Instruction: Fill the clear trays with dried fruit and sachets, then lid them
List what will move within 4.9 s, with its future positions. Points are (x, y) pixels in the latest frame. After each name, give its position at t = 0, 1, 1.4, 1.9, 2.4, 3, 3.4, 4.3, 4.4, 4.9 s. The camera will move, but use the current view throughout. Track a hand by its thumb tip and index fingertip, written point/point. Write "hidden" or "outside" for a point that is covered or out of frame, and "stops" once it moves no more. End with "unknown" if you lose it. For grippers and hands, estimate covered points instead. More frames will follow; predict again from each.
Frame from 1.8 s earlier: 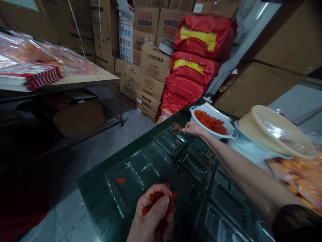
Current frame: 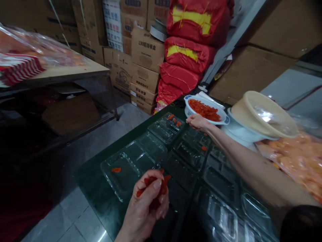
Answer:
small handful of red dried fruit: hidden hidden (201, 133) (200, 132) (205, 128) (202, 129) (196, 129) hidden hidden hidden
red dried fruit slice: (204, 148) (192, 134) (190, 132) stops

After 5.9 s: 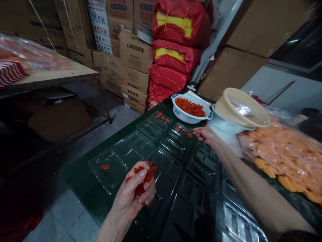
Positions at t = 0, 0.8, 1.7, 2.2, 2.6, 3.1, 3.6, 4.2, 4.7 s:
large handful of red dried fruit: (143, 178) (142, 178) (108, 231) (92, 238) outside outside (78, 235) (84, 229) (84, 229)
small handful of red dried fruit: (199, 136) hidden hidden (139, 138) (142, 138) (147, 137) (152, 137) hidden hidden
red dried fruit slice: (105, 166) (105, 166) (105, 166) (105, 166) (105, 166) (117, 150) (134, 136) stops
left hand: (144, 169)/(147, 171) (146, 168)/(149, 170) (117, 219)/(123, 220) (99, 224)/(106, 224) (65, 233)/(71, 233) (68, 234)/(74, 233) (87, 218)/(89, 220) (92, 212)/(94, 216) (91, 215)/(94, 216)
right hand: (197, 132)/(194, 131) (192, 128)/(192, 131) (140, 134)/(140, 135) (137, 136)/(136, 134) (120, 150)/(122, 150) (118, 154)/(120, 153) (149, 132)/(147, 126) (148, 138)/(146, 135) (147, 143)/(148, 145)

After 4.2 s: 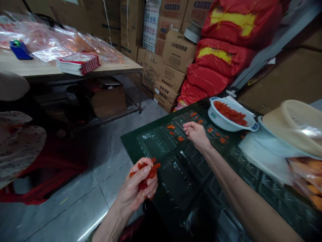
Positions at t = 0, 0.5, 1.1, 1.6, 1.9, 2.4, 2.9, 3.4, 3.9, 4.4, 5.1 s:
large handful of red dried fruit: (145, 174) (145, 174) (145, 173) (159, 172) (167, 175) (169, 175) (164, 173) (170, 177) (186, 188) (187, 190) (197, 207)
small handful of red dried fruit: hidden hidden hidden (188, 149) (217, 161) hidden hidden hidden hidden hidden hidden
left hand: (149, 167)/(151, 169) (149, 168)/(151, 170) (149, 166)/(151, 169) (161, 163)/(164, 163) (168, 166)/(171, 167) (170, 168)/(174, 168) (166, 166)/(169, 166) (172, 169)/(176, 169) (193, 179)/(196, 177) (193, 182)/(194, 181) (208, 202)/(207, 201)
right hand: (186, 130)/(184, 127) (181, 134)/(181, 137) (171, 132)/(171, 133) (188, 144)/(183, 135) (218, 157)/(214, 148) (195, 145)/(199, 138) (194, 146)/(193, 133) (202, 150)/(202, 140) (200, 184)/(197, 188) (211, 165)/(204, 158) (212, 190)/(200, 196)

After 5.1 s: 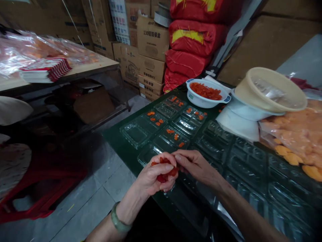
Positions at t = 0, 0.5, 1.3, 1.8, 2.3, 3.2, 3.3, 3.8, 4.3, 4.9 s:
large handful of red dried fruit: (164, 171) (171, 176) (167, 166) (163, 164) (165, 160) (182, 158) (181, 158) (175, 160) (186, 165) (198, 169)
red dried fruit slice: hidden hidden hidden hidden hidden (195, 150) (229, 133) stops
left hand: (172, 165)/(173, 165) (176, 168)/(181, 167) (172, 156)/(175, 154) (168, 153)/(171, 153) (170, 152)/(173, 149) (190, 148)/(189, 151) (189, 148)/(188, 151) (185, 150)/(184, 151) (192, 153)/(196, 154) (204, 154)/(200, 152)
right hand: (175, 155)/(169, 163) (185, 166)/(180, 169) (191, 144)/(187, 144) (187, 139)/(186, 140) (194, 139)/(189, 136) (205, 146)/(204, 146) (213, 132)/(214, 133) (204, 134)/(205, 134) (223, 131)/(223, 132) (200, 173)/(198, 173)

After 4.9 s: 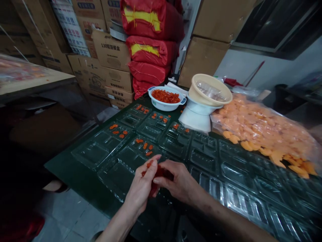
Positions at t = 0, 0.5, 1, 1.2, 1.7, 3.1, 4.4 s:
large handful of red dried fruit: (156, 175) (150, 173) (156, 172) (156, 174) (148, 181) (175, 180) (186, 159)
left hand: (157, 159)/(160, 157) (155, 159)/(156, 168) (161, 158)/(159, 171) (160, 158)/(159, 169) (155, 165)/(156, 172) (183, 164)/(187, 170) (195, 148)/(197, 152)
right hand: (155, 180)/(154, 180) (185, 135)/(183, 135) (159, 179)/(159, 178) (167, 164)/(164, 165) (182, 128)/(181, 127) (200, 138)/(199, 138) (212, 137)/(211, 136)

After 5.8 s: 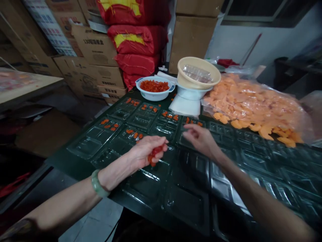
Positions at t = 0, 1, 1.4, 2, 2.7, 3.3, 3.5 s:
large handful of red dried fruit: (155, 153) (140, 155) (130, 151) (134, 143) (126, 158) (141, 191) (136, 209)
left hand: (167, 139)/(168, 144) (152, 144)/(147, 148) (133, 137)/(136, 143) (131, 131)/(134, 135) (131, 146)/(132, 149) (142, 174)/(146, 174) (136, 188)/(140, 191)
right hand: (184, 133)/(184, 128) (158, 144)/(160, 140) (149, 159)/(153, 151) (158, 143)/(157, 142) (166, 145)/(168, 152) (145, 185)/(146, 175) (138, 203)/(137, 202)

